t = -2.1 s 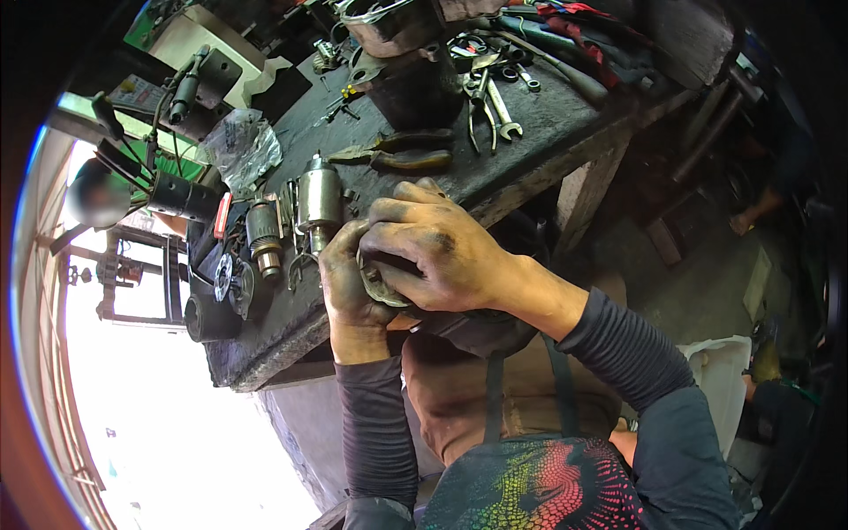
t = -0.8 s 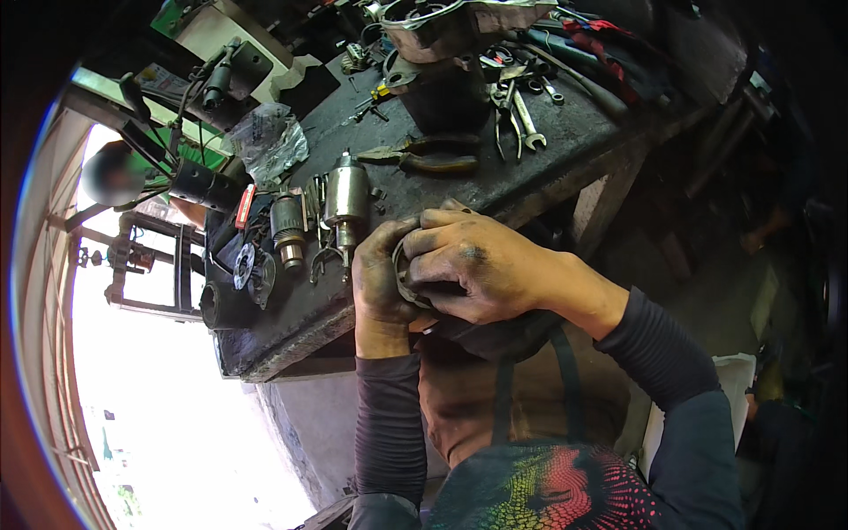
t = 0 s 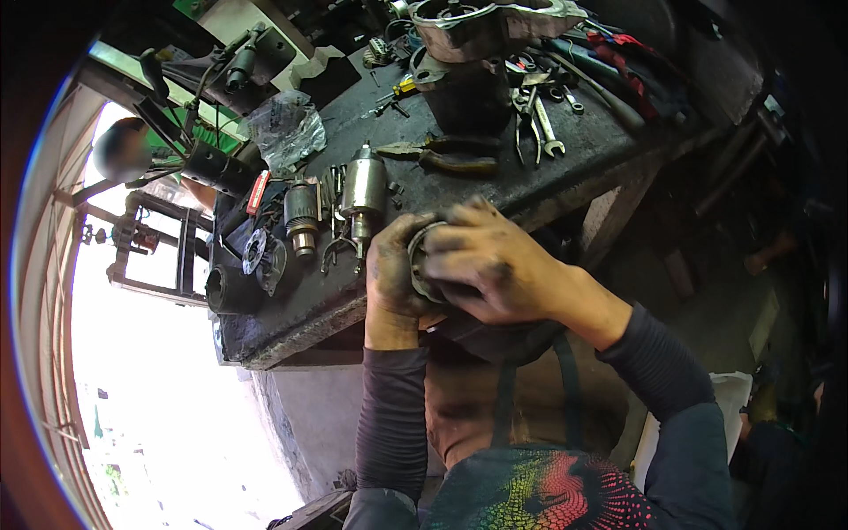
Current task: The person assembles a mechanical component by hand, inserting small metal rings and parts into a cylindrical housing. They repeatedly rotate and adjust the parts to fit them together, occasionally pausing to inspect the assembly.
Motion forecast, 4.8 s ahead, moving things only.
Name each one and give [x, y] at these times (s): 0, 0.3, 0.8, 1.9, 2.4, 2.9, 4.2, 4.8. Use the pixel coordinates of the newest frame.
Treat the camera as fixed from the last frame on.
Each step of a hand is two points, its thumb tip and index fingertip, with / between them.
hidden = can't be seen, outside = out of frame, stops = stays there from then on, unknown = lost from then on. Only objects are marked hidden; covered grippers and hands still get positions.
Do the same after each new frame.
round grey metal housing: [427, 268] [426, 271] [433, 273] [441, 276] [434, 288] [432, 285] [440, 289] [445, 287]
left hand: [409, 214]/[431, 216] [409, 218]/[429, 216] [412, 219]/[433, 216] [393, 241]/[430, 220] [400, 237]/[423, 225] [402, 235]/[426, 222] [409, 235]/[431, 222] [411, 234]/[430, 224]
right hand: [438, 293]/[432, 278] [438, 286]/[425, 268] [447, 304]/[439, 293] [465, 269]/[465, 255] [425, 256]/[427, 245] [430, 262]/[428, 249] [435, 257]/[439, 245] [438, 251]/[440, 239]

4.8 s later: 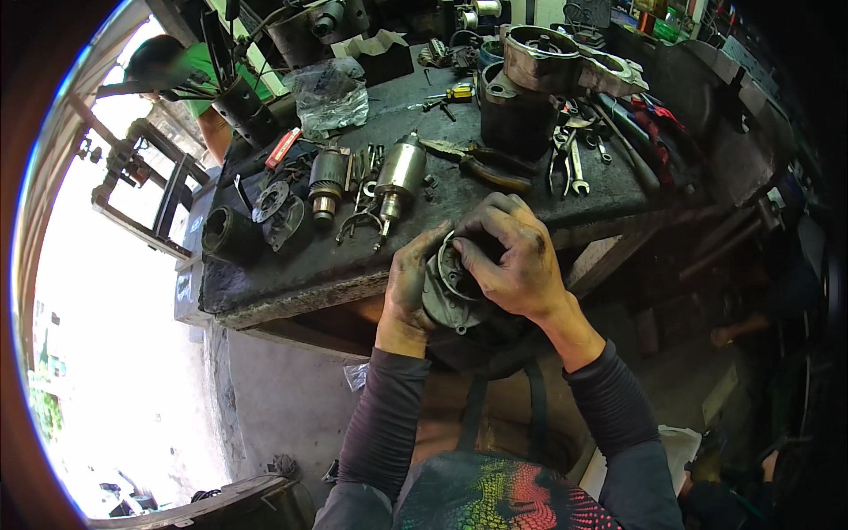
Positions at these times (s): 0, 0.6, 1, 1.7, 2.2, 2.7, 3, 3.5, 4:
round grey metal housing: [453, 285] [447, 288] [446, 287] [448, 279] [454, 275] [450, 280] [451, 281] [455, 284] [460, 240]
left hand: [434, 227]/[454, 223] [429, 231]/[459, 224] [425, 230]/[456, 221] [428, 227]/[459, 218] [431, 228]/[468, 218] [429, 229]/[462, 218] [435, 230]/[466, 219] [436, 233]/[468, 223] [428, 225]/[448, 180]
right hand: [463, 248]/[469, 237] [457, 273]/[456, 253] [459, 277]/[456, 260] [467, 281]/[460, 265] [475, 281]/[466, 258] [474, 274]/[464, 254] [472, 282]/[463, 265] [475, 283]/[464, 268] [517, 279]/[521, 257]

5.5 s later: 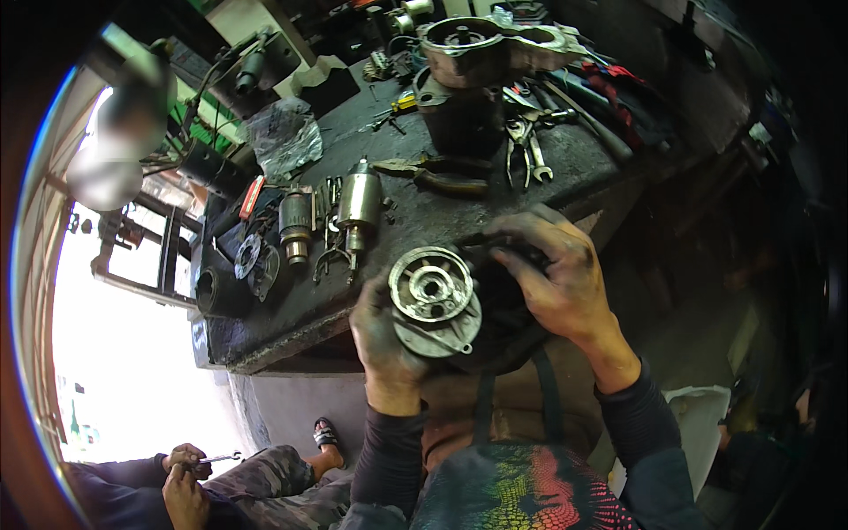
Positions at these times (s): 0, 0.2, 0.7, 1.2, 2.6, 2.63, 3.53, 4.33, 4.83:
round grey metal housing: [433, 299] [457, 328] [404, 201] [426, 202] [433, 304] [435, 300] [434, 293] [435, 291] [437, 299]
small blade with orange end: [477, 240] [515, 272] [571, 285] [576, 283] [436, 250] [444, 229] [449, 232] [454, 227] [455, 260]
left hand: [379, 273]/[421, 249] [403, 296]/[458, 276] [441, 237]/[416, 178] [438, 232]/[421, 179] [402, 278]/[418, 248] [401, 278]/[418, 248] [408, 272]/[423, 243] [404, 273]/[420, 244] [406, 271]/[429, 246]
right hand: [501, 257]/[502, 236] [528, 280]/[530, 265] [572, 320]/[561, 268] [568, 282]/[576, 273] [429, 239]/[442, 227] [429, 238]/[441, 224] [435, 241]/[447, 230] [443, 234]/[455, 228] [441, 273]/[444, 254]

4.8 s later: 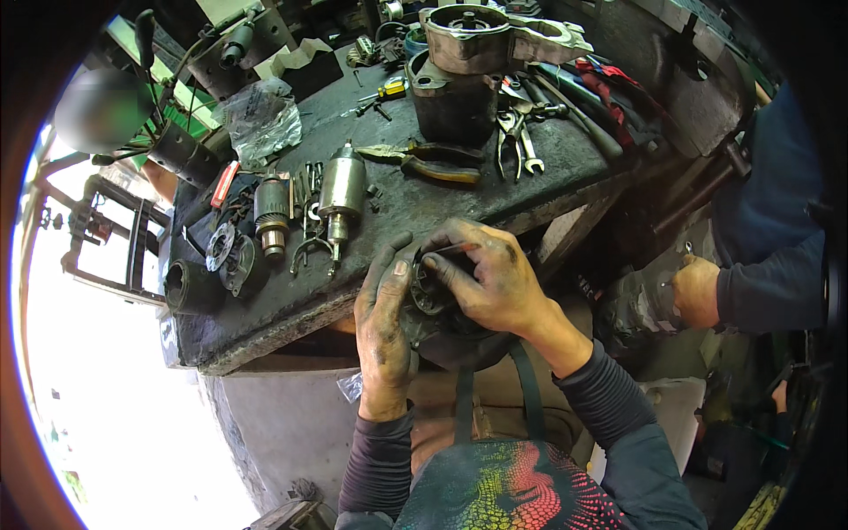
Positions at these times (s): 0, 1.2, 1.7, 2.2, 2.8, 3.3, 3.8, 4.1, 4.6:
small blade with orange end: [447, 250] [457, 248] [465, 231] [468, 237] [434, 244] [441, 240] [434, 229] [435, 231] [444, 224]
left hand: [396, 262]/[417, 236] [403, 261]/[419, 236] [401, 259]/[418, 235] [382, 261]/[405, 238] stops
right hand: [431, 264]/[434, 244] [435, 266]/[440, 257] [438, 259]/[443, 251] [437, 247]/[445, 239] [411, 263]/[419, 255] [418, 262]/[423, 252] [414, 250]/[422, 244] [414, 251]/[422, 244] [415, 240]/[424, 236]

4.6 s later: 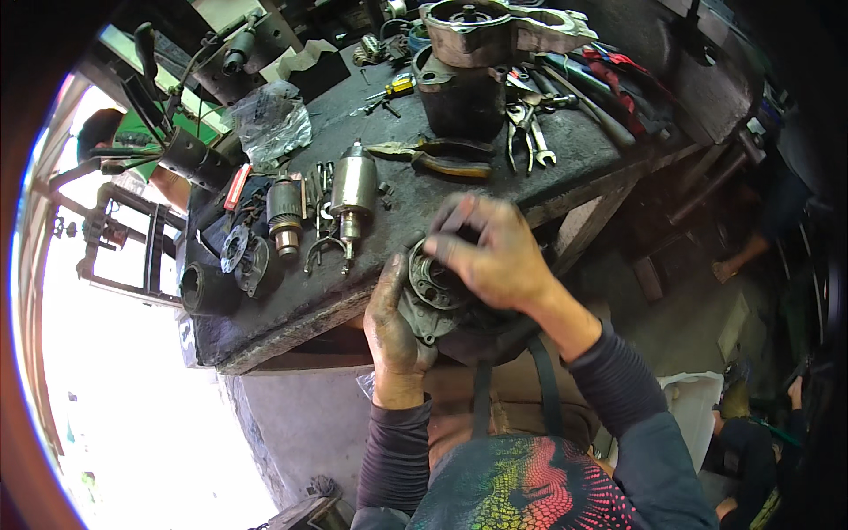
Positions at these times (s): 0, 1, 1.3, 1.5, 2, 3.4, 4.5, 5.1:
round grey metal housing: [433, 289] [435, 291] [445, 285] [445, 283] [428, 285] hidden [471, 220] [467, 263]
small blade with orange end: [456, 220] [450, 224] [452, 206] [458, 204] [436, 239] hidden hidden hidden
left hand: [390, 259]/[419, 239] [397, 264]/[425, 239] [406, 263]/[429, 237] [402, 263]/[429, 237] [387, 267]/[413, 242] [458, 254]/[452, 234] [453, 207]/[463, 186] [436, 234]/[442, 205]
right hand: [427, 237]/[436, 232] [426, 238]/[442, 235] [436, 241]/[451, 233] [438, 223]/[451, 213] [420, 256]/[432, 240] [454, 242]/[444, 242] [494, 215]/[484, 211] [464, 234]/[455, 230]

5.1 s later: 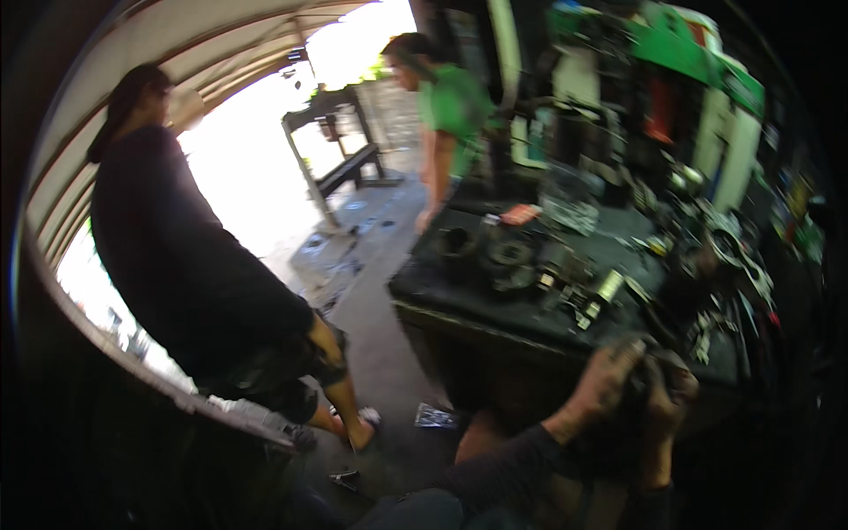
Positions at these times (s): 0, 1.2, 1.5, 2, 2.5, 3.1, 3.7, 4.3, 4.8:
round grey metal housing: [639, 380] [599, 407] [604, 408] [609, 395] [599, 393] [613, 389] stops
small blade with orange end: hidden [636, 381] [651, 384] [646, 406] [598, 417] [621, 404] [612, 417] [616, 411] [614, 418]
left hand: [640, 352]/[648, 341] [609, 361]/[628, 365] [609, 358]/[629, 367] [592, 399]/[611, 360] [594, 350]/[612, 357] [611, 342]/[625, 353] [616, 347]/[632, 353] [623, 342]/[635, 351] [619, 351]/[631, 361]
right hand: [648, 364]/[646, 358] [615, 386]/[626, 374] [632, 386]/[639, 375] [635, 398]/[634, 394] [602, 419]/[604, 416] [626, 413]/[628, 408] [616, 419]/[615, 419] [616, 420]/[620, 411] [617, 422]/[622, 415]

